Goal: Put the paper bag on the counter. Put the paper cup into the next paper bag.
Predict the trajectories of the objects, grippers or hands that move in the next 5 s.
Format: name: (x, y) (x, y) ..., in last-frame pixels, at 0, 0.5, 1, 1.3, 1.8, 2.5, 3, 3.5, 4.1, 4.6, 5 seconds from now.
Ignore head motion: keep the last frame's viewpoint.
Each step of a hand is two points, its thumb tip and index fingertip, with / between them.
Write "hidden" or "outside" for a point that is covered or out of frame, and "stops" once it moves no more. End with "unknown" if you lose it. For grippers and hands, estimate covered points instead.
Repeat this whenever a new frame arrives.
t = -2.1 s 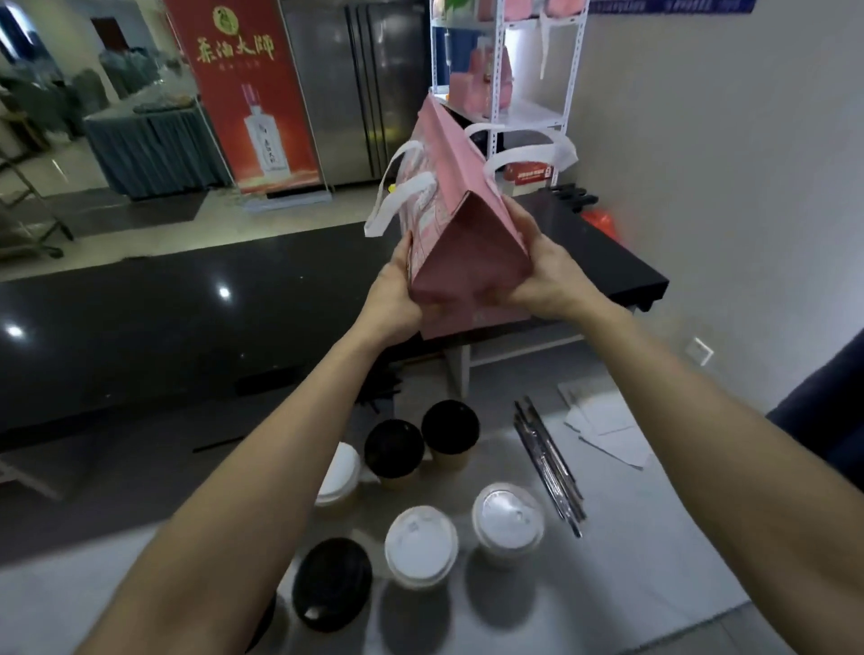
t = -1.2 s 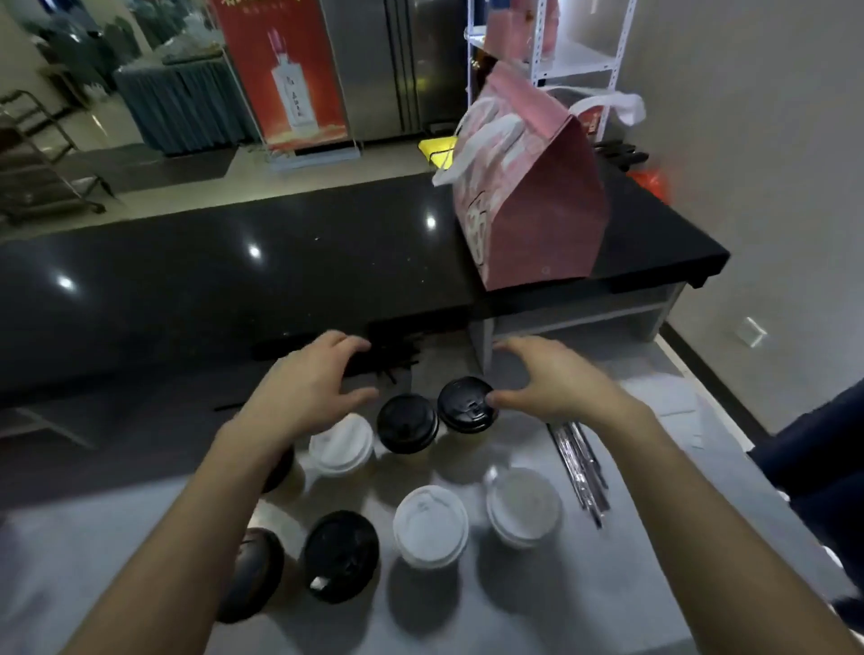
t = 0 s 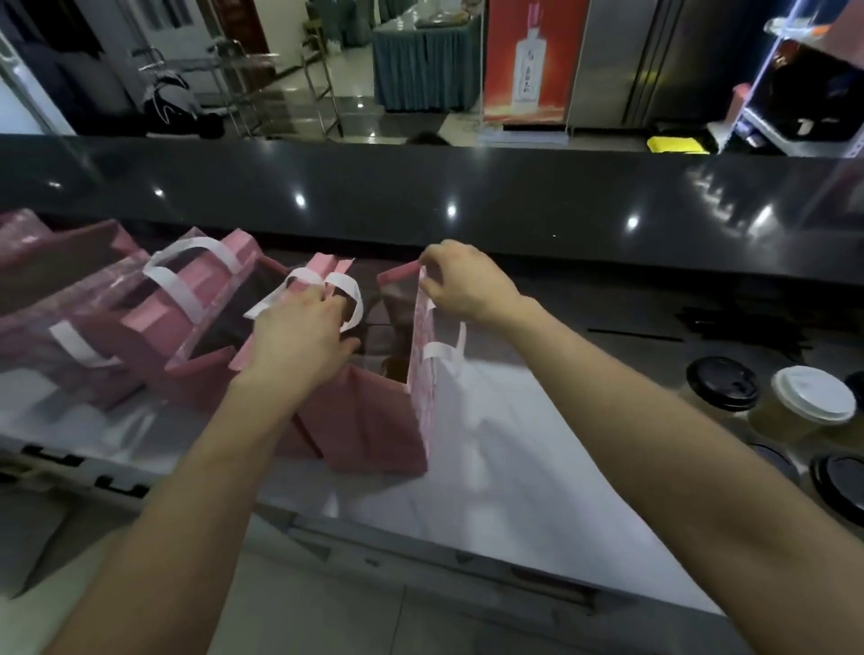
small pink paper bag with cat print: (378, 371) (413, 379) (569, 390) (578, 380) (581, 374) (572, 368) (572, 366) (566, 368) (571, 380) (559, 381) (554, 380)
brown paper cup with black lid: (715, 393) (715, 393) (715, 393) (706, 392) (733, 250) (596, 328) (528, 367) (525, 376) (552, 345) stops
brown paper cup with black lid: (772, 462) (772, 462) (772, 462) (772, 462) (772, 462) (772, 462) (772, 462) (772, 462) (772, 462) (734, 475) (750, 372)
left hand: (360, 336)/(337, 311) (381, 352)/(368, 323) (531, 359)/(537, 325) (536, 353)/(545, 315) (538, 341)/(524, 317) (526, 398)/(531, 271) (521, 406)/(529, 264) (519, 402)/(529, 260) (540, 316)/(530, 293) (676, 346)/(676, 319) (643, 338)/(649, 322)
right hand: (423, 279)/(422, 265) (466, 293)/(479, 299) (689, 327)/(699, 360) (695, 404)/(714, 344) (713, 236)/(758, 212) (596, 347)/(587, 295) (540, 388)/(514, 326) (555, 391)/(501, 351) (629, 294)/(607, 294) (705, 483)/(705, 425) (727, 391)/(766, 353)

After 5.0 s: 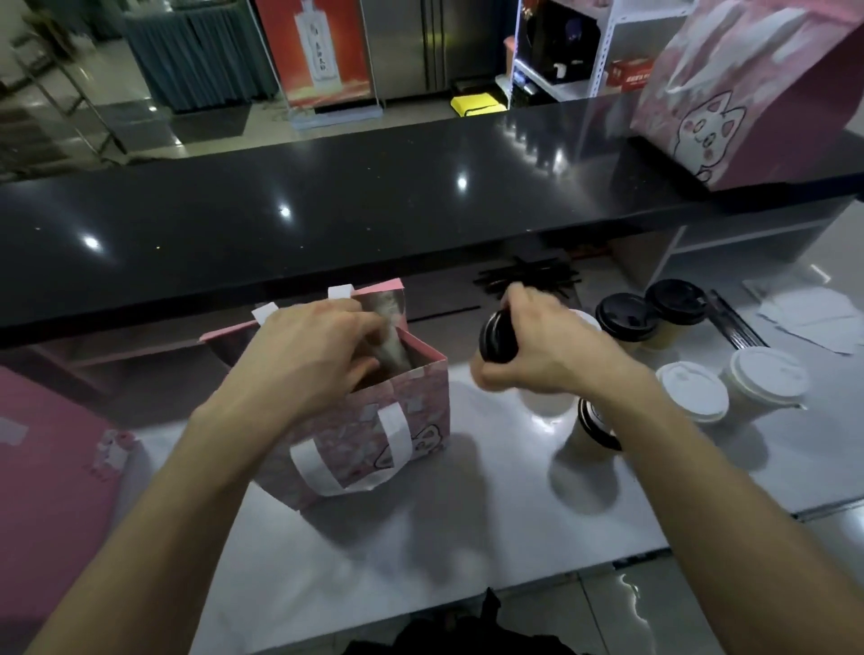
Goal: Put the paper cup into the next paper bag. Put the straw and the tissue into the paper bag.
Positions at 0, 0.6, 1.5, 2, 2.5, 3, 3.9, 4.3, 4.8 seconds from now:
small pink paper bag with cat print: (348, 405) (381, 406) (385, 401) (382, 400) (382, 401) (342, 417) stops
brown paper cup with black lid: (501, 346) (330, 332) (375, 397) (368, 406) (352, 394) hidden hidden hidden hidden
wrapped black straw: hidden hidden hidden hidden hidden hidden (745, 337) (769, 300) (759, 293)
left hand: (381, 354)/(384, 333) (313, 442)/(288, 311) (312, 464)/(276, 304) (310, 455)/(272, 299) (297, 416)/(295, 328) (460, 334)/(458, 287) (714, 320)/(693, 290) (771, 290)/(746, 285) (762, 279)/(766, 285)
right hand: (483, 375)/(509, 323) (314, 363)/(327, 281) (399, 382)/(341, 337) (384, 415)/(348, 352) (366, 396)/(341, 345) (523, 323)/(518, 271) (768, 359)/(777, 370) (797, 341)/(803, 344) (773, 345)/(785, 354)

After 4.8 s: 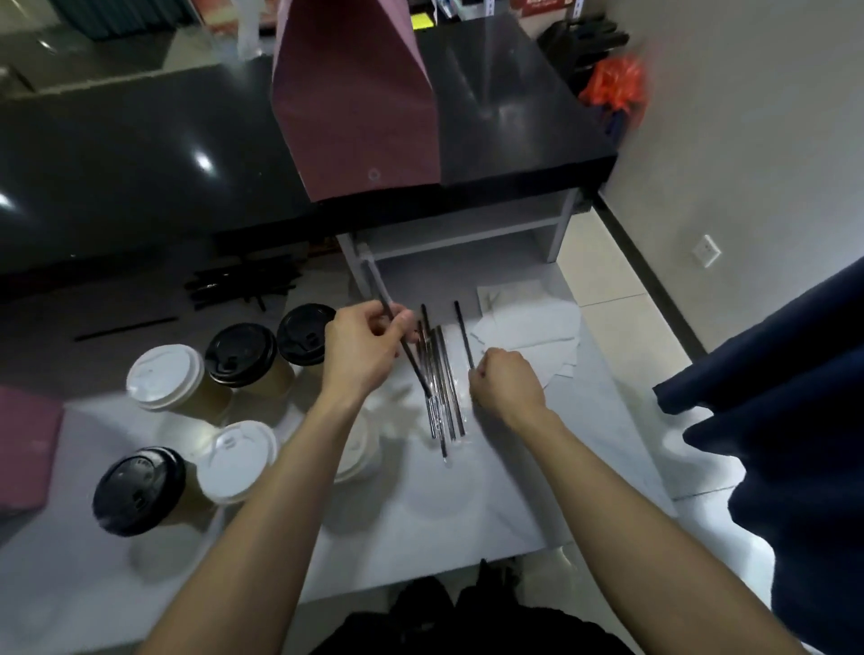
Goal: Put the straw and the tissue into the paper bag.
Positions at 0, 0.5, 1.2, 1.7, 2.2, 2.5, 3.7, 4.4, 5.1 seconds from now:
wrapped black straw: (397, 328) (452, 321) (430, 300) (457, 280) (425, 276) (424, 272) (511, 286) (499, 295) (239, 312)
wrapped black straw: (466, 343) (466, 308) (431, 303) (460, 280) (428, 276) (429, 274) (516, 289) (502, 296) (243, 313)
white tissue: (527, 319) (527, 319) (516, 316) (505, 316) (470, 309) (481, 305) (502, 253) (482, 268) (212, 339)
white tissue: hidden hidden (527, 357) (527, 357) (516, 334) (547, 295) (514, 262) (490, 272) (208, 343)
left hand: (405, 310)/(408, 318) (467, 319)/(465, 343) (461, 321)/(453, 326) (479, 306)/(477, 301) (449, 305)/(443, 309) (460, 304)/(447, 303) (506, 303)/(507, 303) (494, 321)/(476, 315) (160, 370)/(153, 342)
right hand: (481, 373)/(490, 385) (479, 357)/(485, 367) (531, 326)/(527, 328) (549, 302)/(541, 301) (512, 359)/(512, 362) (560, 295)/(559, 301) (529, 268)/(524, 271) (502, 279)/(551, 311) (238, 315)/(236, 303)

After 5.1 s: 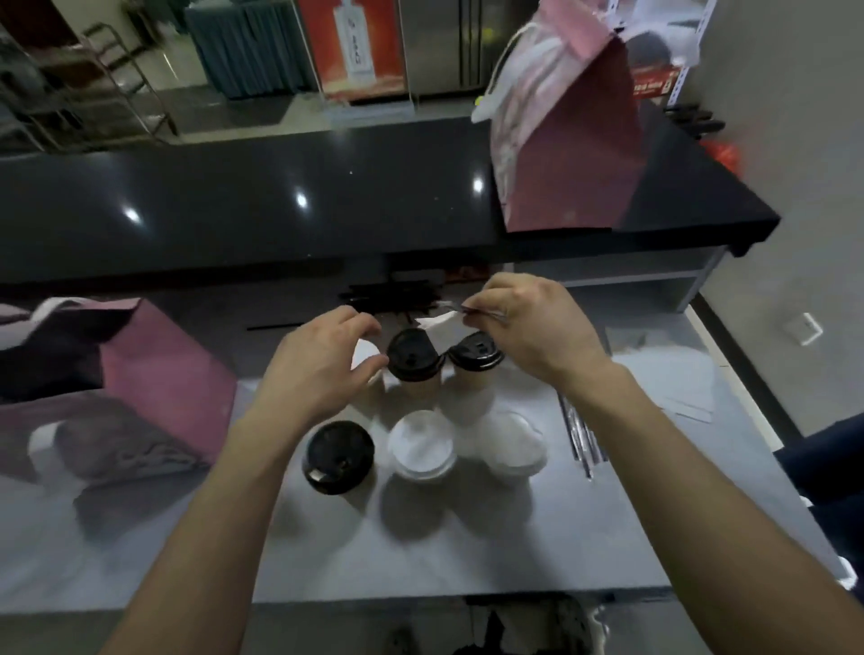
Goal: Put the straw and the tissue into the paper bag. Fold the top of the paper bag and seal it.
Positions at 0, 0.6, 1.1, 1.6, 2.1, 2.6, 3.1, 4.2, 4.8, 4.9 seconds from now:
small pink paper bag with cat print: (115, 392) (115, 392) (227, 389) (263, 412) (258, 398) (252, 395) (266, 398) (269, 397) (271, 393) (273, 390)
wrapped black straw: (467, 311) (224, 328) outside (26, 418) hidden hidden hidden hidden hidden hidden
wrapped black straw: (470, 312) (227, 329) outside (28, 419) hidden hidden hidden hidden hidden hidden
white tissue: (445, 330) (209, 359) outside (24, 447) hidden hidden hidden hidden hidden hidden
white tissue: (448, 331) (197, 363) outside (6, 449) hidden hidden hidden hidden hidden hidden
left hand: (388, 351)/(380, 328) (105, 393)/(107, 367) outside outside outside outside/(15, 373) (7, 392)/(7, 352) (27, 374)/outside (16, 370)/(6, 376) (22, 370)/(14, 370)
right hand: (468, 312)/(464, 303) (228, 335)/(231, 318) outside (33, 433)/(34, 417) outside (87, 420)/(133, 369) (118, 387)/(169, 351) (116, 377)/(151, 365) (164, 372)/(160, 360) (167, 371)/(162, 358)

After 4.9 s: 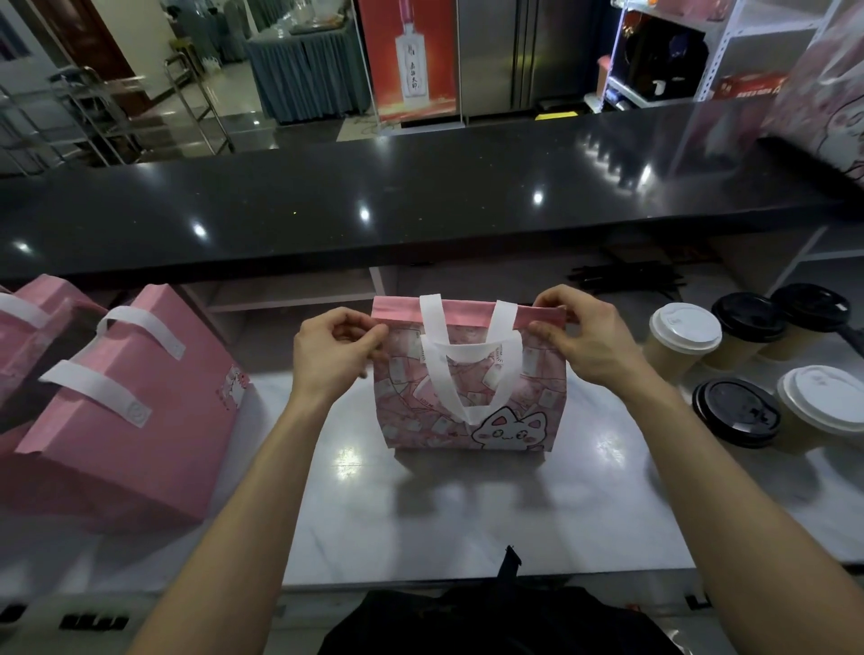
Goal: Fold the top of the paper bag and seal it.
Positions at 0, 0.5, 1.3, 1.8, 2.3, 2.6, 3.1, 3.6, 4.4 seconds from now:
small pink paper bag with cat print: (470, 378) (471, 371) (478, 370) (482, 367) (482, 372) (482, 370) (484, 377) (478, 370) (474, 357)
left hand: (387, 328)/(376, 329) (385, 308)/(384, 317) (396, 311)/(394, 319) (414, 316)/(388, 287) (403, 323)/(404, 314) (412, 309)/(416, 301) (472, 320)/(464, 317) (424, 327)/(422, 304) (397, 310)/(401, 303)
right hand: (531, 328)/(537, 314) (536, 328)/(537, 313) (544, 320)/(541, 308) (550, 319)/(539, 309) (542, 312)/(536, 313) (553, 273)/(544, 287) (491, 324)/(501, 327) (543, 320)/(545, 299) (545, 323)/(554, 325)

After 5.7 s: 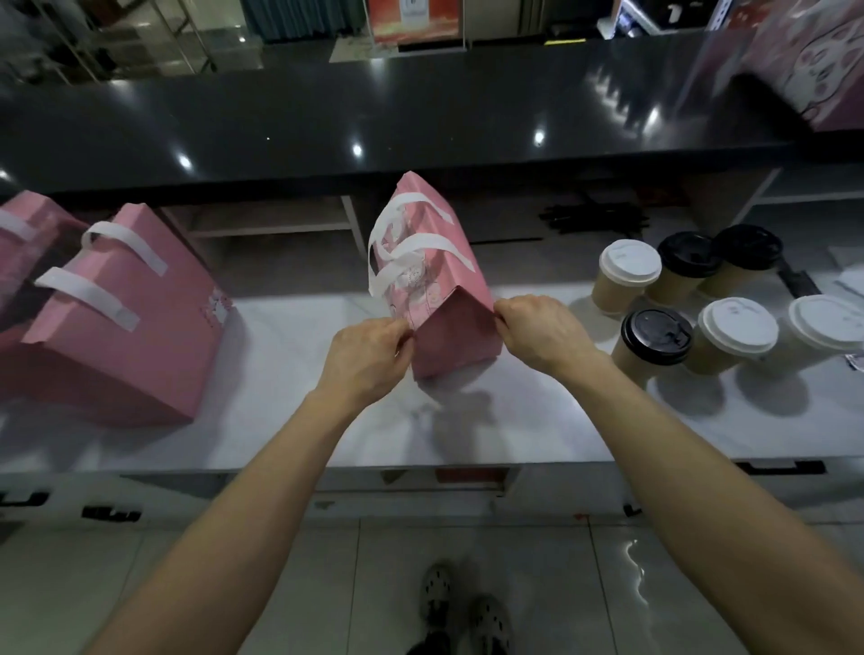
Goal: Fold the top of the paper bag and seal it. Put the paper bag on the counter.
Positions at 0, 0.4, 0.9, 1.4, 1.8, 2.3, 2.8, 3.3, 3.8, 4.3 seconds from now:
small pink paper bag with cat print: (435, 281) (433, 285) (430, 303) (434, 297) (459, 232) (681, 36) (777, 35) (803, 20) (827, 9) (808, 13)
left hand: (407, 338)/(397, 348) (395, 331)/(385, 342) (390, 389)/(366, 365) (432, 399)/(388, 300) (456, 361)/(407, 235) (626, 198)/(586, 46) (745, 140)/(702, 27) (754, 117)/(720, 24) (765, 115)/(710, 19) (502, 284)/(481, 243)
right hand: (504, 317)/(516, 329) (499, 322)/(509, 333) (478, 379)/(502, 353) (437, 391)/(484, 302) (458, 358)/(524, 239) (657, 176)/(745, 46) (754, 139)/(793, 50) (772, 226)/(774, 199) (762, 226)/(763, 200) (603, 242)/(597, 202)

